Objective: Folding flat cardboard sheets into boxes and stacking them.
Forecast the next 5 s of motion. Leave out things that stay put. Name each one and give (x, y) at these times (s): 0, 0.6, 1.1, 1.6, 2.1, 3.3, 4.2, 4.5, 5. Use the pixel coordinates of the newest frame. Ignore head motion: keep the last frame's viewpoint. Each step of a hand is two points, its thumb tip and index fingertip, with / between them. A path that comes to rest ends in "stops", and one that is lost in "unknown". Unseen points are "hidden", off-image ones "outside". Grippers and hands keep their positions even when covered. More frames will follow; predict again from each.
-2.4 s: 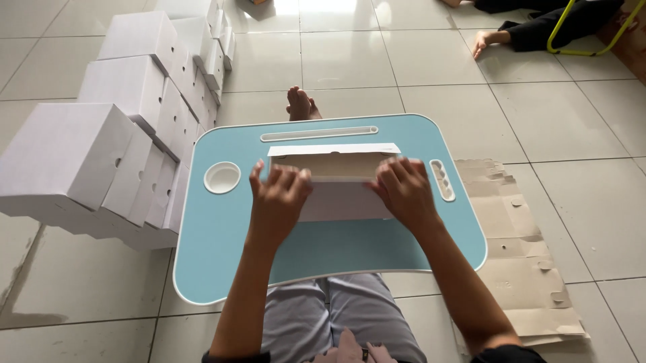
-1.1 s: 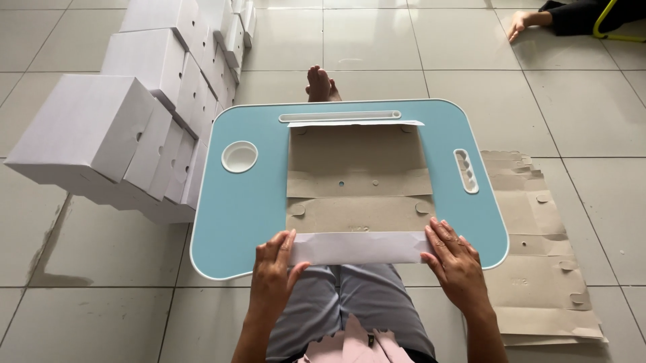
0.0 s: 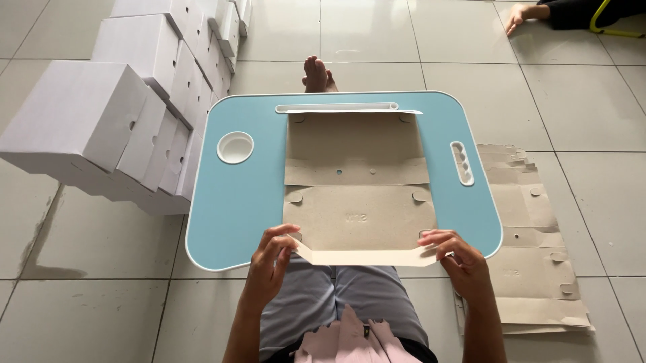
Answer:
folded white box: (73, 117) (73, 117) (73, 117) (73, 117) (73, 117) (73, 117) (66, 73) (47, 23) outside
left hand: (292, 248)/(296, 245) (326, 267)/(334, 240) (344, 274)/(392, 249) (356, 271)/(389, 244) (358, 273)/(390, 245) (109, 174)/outside (103, 98)/(46, 73) (87, 44)/(15, 22) outside
right hand: (432, 258)/(439, 264) (399, 272)/(410, 241) (392, 269)/(384, 257) (428, 185)/(433, 164) (377, 172)/(380, 153) (362, 184)/(373, 160) (362, 186)/(373, 160) (364, 185)/(375, 159) (367, 188)/(378, 160)

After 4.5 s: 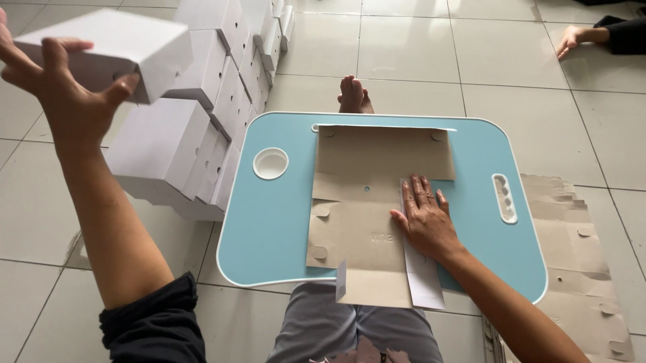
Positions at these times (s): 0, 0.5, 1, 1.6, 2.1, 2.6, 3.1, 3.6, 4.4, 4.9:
brown and white cardboard box blank: (376, 205) (381, 207) (379, 204) (377, 206) (384, 197) (382, 201) (386, 201) (390, 203) (390, 208) (384, 205)
folded white box: (109, 54) (166, 9) (188, 0) outside outside stops
left hand: (140, 68)/(81, 49) (187, 19)/outside (202, 17)/outside (209, 13)/outside (270, 188)/(278, 172) (314, 220)/(325, 204) (343, 195)/(332, 167) (399, 205)/(399, 181) (413, 230)/(413, 202) (343, 149)/(349, 134)
right hand: (395, 212)/(407, 185) (398, 215)/(410, 186) (396, 218)/(407, 185) (393, 218)/(406, 186) (400, 205)/(414, 176) (398, 204)/(412, 176) (398, 206)/(412, 178) (393, 206)/(404, 180) (442, 141)/(435, 127) (408, 151)/(409, 138)

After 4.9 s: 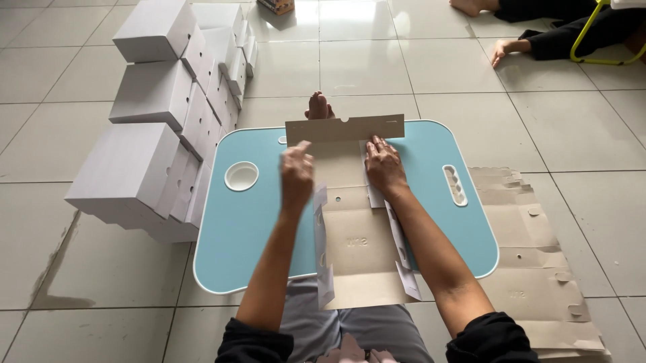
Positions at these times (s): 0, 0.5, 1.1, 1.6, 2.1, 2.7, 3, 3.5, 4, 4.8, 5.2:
left hand: (305, 157)/(310, 143) (310, 157)/(318, 147) (322, 159)/(296, 135) (325, 159)/(323, 124) (335, 151)/(325, 132) (292, 158)/(290, 146) (335, 241)/(325, 214) (359, 252)/(339, 223) (347, 282)/(337, 259) (324, 247)/(323, 242) (301, 243)/(304, 230)
right hand: (367, 154)/(368, 142) (367, 154)/(366, 143) (363, 153)/(396, 119) (352, 148)/(361, 132) (394, 144)/(388, 136) (365, 248)/(376, 211) (364, 240)/(374, 203) (377, 278)/(383, 242) (385, 294)/(387, 266) (398, 252)/(392, 246) (400, 234)/(406, 237)

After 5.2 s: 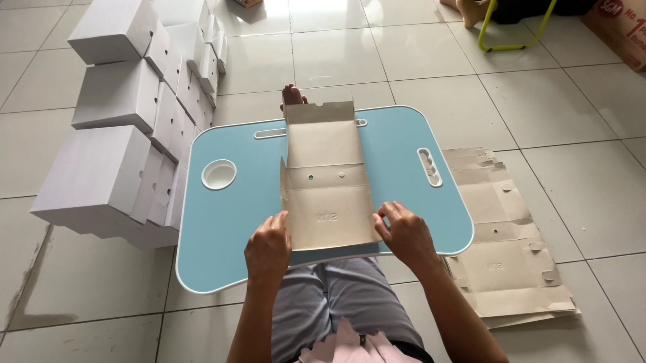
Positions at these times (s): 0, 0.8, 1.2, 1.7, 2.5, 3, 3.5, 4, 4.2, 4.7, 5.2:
left hand: (281, 228)/(283, 216) (376, 245)/(364, 222) (367, 235)/(363, 219) (366, 237)/(363, 220) (350, 233)/(355, 217) (302, 226)/(303, 206) (304, 233)/(296, 213) (312, 233)/(292, 210) (312, 234)/(295, 212) (312, 232)/(293, 210) (306, 224)/(303, 209)
right hand: (377, 215)/(383, 218) (369, 219)/(367, 203) (385, 216)/(384, 198) (371, 225)/(378, 198) (375, 218)/(369, 216) (330, 250)/(332, 228) (321, 240)/(321, 226) (319, 241)/(315, 227) (321, 245)/(315, 225) (316, 240)/(311, 226) (307, 250)/(299, 242)

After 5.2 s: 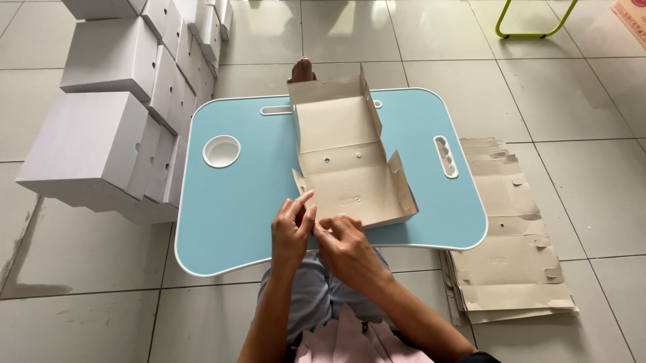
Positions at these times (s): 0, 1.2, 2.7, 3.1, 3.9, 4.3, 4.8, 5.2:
brown and white cardboard box blank: (343, 160) (345, 159) (325, 160) (325, 164) (323, 165) (327, 161) (331, 162) (341, 167)
right hand: (318, 236)/(310, 227) outside (365, 174)/(374, 190) (382, 171)/(380, 185) (374, 173)/(374, 182) (380, 166)/(377, 174) (375, 173)/(378, 159) (388, 168)/(389, 155)

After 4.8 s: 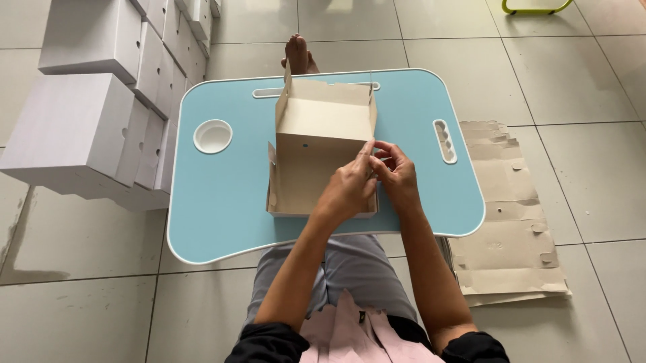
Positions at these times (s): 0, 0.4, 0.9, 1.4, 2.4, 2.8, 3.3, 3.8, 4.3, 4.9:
brown and white cardboard box blank: (323, 147) (333, 152) (331, 149) (334, 152) (340, 152) (337, 155) (330, 157) (335, 155) (328, 160) (328, 157)
left hand: (367, 182)/(369, 139) (281, 170)/(259, 146) (286, 179)/(272, 158) (289, 186)/(287, 165) (290, 172)/(279, 160) (290, 170)/(276, 159) (281, 175)/(273, 147) (273, 143)/(276, 129) (290, 151)/(290, 138) (337, 137)/(328, 102)
right hand: (368, 159)/(372, 144) (382, 154)/(383, 140) (291, 157)/(294, 156) (312, 177)/(300, 167) (312, 180)/(309, 177) (305, 189)/(303, 186) (401, 115)/(393, 106) (383, 112)/(369, 107) (364, 119)/(364, 114) (347, 142)/(371, 115)

